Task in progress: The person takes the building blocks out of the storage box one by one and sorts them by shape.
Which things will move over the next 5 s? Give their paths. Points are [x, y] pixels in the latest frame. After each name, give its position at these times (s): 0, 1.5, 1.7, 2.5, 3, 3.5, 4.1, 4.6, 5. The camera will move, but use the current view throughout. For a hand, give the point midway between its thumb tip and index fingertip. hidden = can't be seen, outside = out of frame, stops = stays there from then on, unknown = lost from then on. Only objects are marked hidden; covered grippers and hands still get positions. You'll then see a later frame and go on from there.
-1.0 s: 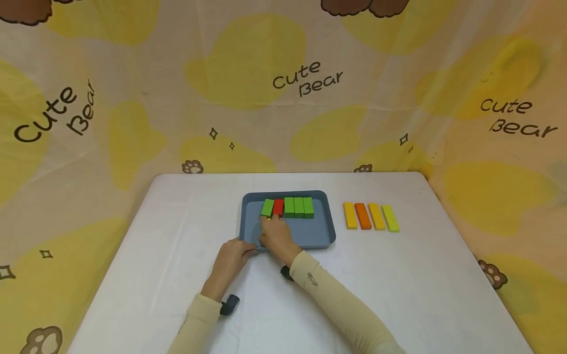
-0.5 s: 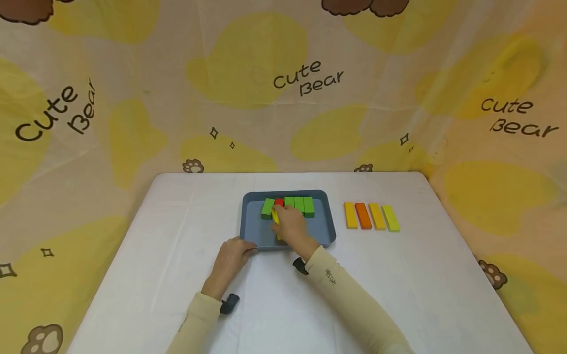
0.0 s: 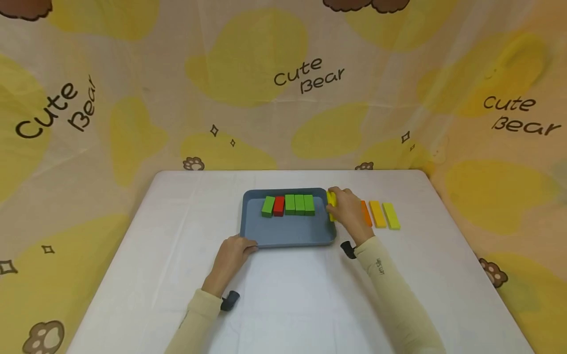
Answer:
flat yellow block: [331, 204] [400, 213] [400, 213] [404, 217] stops
right hand: [327, 198] [396, 211] [397, 211] [391, 204] [348, 191] [307, 192] [301, 198] stops

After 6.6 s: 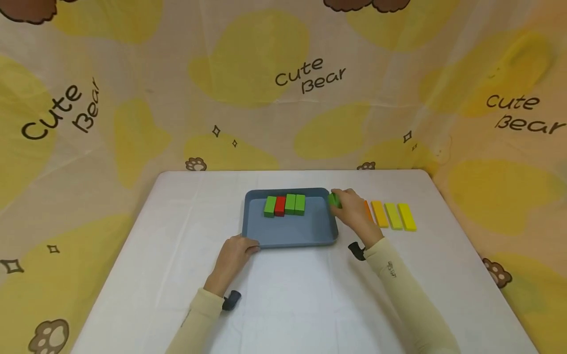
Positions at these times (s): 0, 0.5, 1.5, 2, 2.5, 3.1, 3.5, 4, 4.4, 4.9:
green rectangular block: [334, 201] [357, 227] [356, 235] stops
right hand: [329, 200] [352, 226] [351, 234] [337, 211] [302, 196] [293, 202] [294, 206] [294, 207] [294, 206] [296, 201]

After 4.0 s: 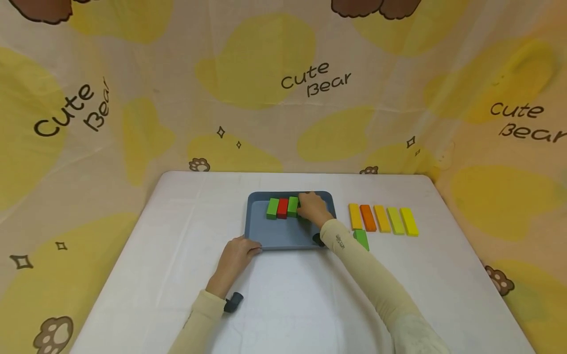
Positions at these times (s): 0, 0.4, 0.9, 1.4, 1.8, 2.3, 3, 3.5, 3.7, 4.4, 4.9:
green rectangular block: [299, 206] [300, 206] [302, 202] [354, 210] [376, 229] [374, 237] stops
right hand: [297, 208] [297, 208] [299, 203] [347, 208] [371, 229] [369, 236] [369, 233] [347, 207] [329, 199] [294, 196] [287, 203]

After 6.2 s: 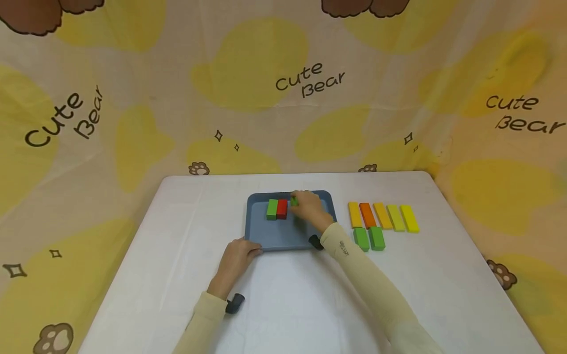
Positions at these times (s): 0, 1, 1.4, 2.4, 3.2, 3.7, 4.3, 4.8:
green rectangular block: [294, 202] [386, 223] [392, 231] [392, 238] stops
right hand: [289, 203] [380, 222] [386, 231] [380, 224] [298, 197] [280, 208] [276, 208] [273, 210]

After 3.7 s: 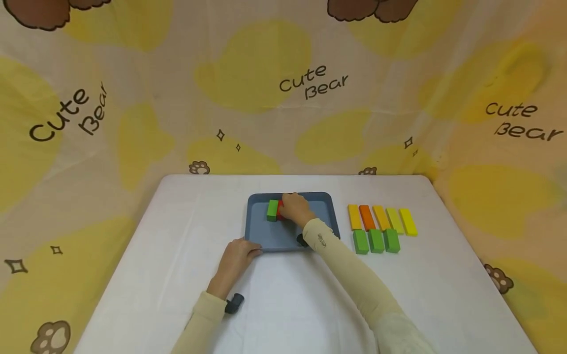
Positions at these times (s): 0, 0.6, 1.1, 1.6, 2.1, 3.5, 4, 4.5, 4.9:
red rectangular block: [280, 208] [279, 207] [278, 207] [278, 207] [281, 206] [405, 236] [405, 238] [404, 239] [407, 242]
right hand: [281, 208] [276, 208] [274, 210] [274, 209] [279, 210] [400, 237] [400, 238] [402, 237] [392, 219]

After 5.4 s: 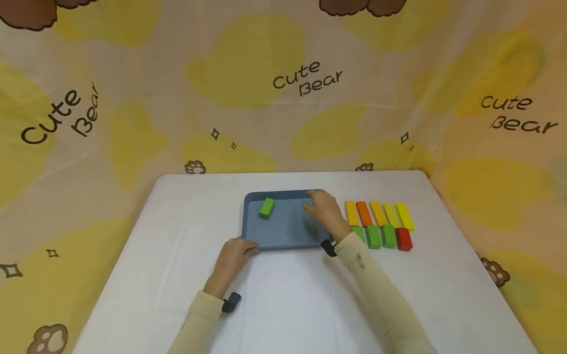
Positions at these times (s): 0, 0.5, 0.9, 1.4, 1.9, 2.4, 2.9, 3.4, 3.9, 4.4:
green rectangular block: [267, 208] [267, 208] [264, 211] [264, 205] [266, 204] [278, 204] [320, 203] [390, 210] [417, 234] [415, 235]
right hand: [304, 199] [273, 202] [263, 203] [259, 205] [262, 206] [270, 205] [312, 201] [382, 211] [407, 234] [406, 235]

